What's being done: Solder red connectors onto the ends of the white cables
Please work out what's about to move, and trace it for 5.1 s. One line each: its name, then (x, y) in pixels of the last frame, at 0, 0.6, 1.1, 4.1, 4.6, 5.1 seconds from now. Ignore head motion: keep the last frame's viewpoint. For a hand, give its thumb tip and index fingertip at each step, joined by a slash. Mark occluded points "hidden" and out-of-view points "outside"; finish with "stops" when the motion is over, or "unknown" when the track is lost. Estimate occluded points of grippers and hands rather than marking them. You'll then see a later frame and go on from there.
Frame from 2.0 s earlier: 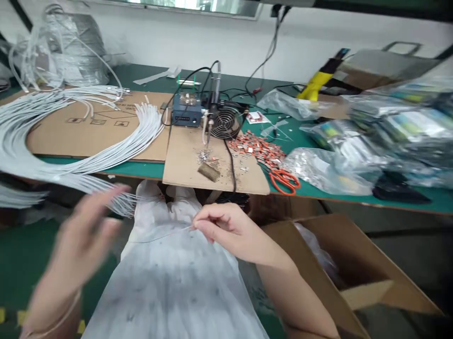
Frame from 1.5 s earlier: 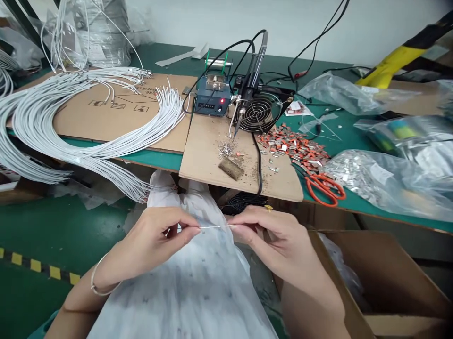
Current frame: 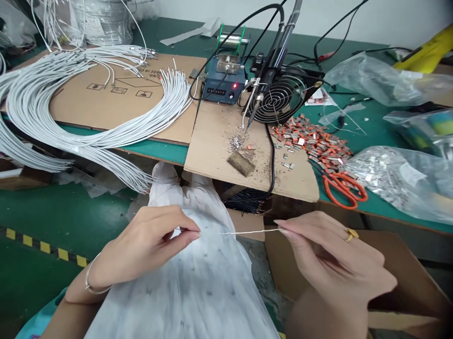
short piece of solder wire: (239, 233) (247, 227) (260, 225) (376, 83) (419, 26) hidden
left hand: (193, 231)/(195, 236) (189, 226)/(190, 233) (187, 222)/(188, 230) unknown
right hand: (280, 225)/(279, 222) (299, 220)/(304, 216) (327, 223)/(338, 218) (357, 82)/(360, 87) outside unknown

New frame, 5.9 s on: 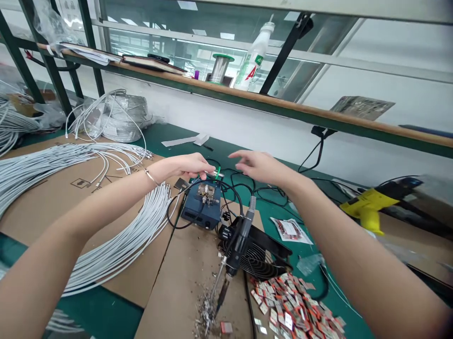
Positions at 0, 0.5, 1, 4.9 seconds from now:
left hand: (216, 173)/(207, 178) (200, 192)/(185, 200) (190, 219)/(172, 233) (210, 179)/(210, 184)
right hand: (235, 170)/(224, 162) (218, 166)/(212, 172) (215, 162)/(209, 171) unknown

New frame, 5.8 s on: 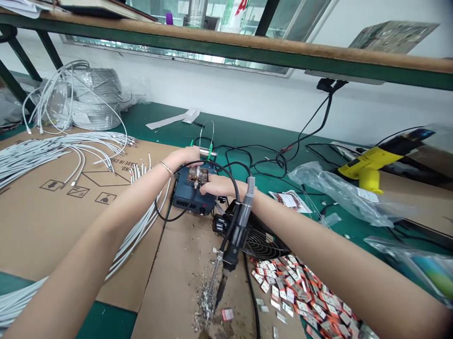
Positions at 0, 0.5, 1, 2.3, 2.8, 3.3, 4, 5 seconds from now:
left hand: (200, 166)/(196, 164) (202, 160)/(194, 162) (197, 177)/(195, 177) (196, 183)/(194, 181) unknown

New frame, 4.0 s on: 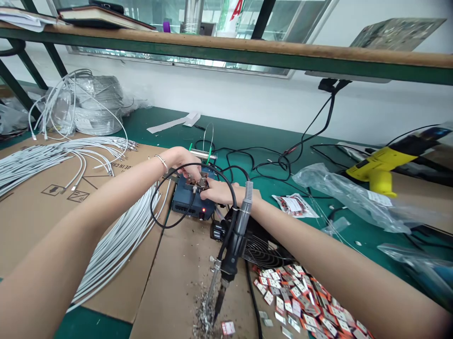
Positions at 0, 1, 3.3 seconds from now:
left hand: (195, 185)/(193, 184) (203, 187)/(199, 180) (204, 161)/(199, 164)

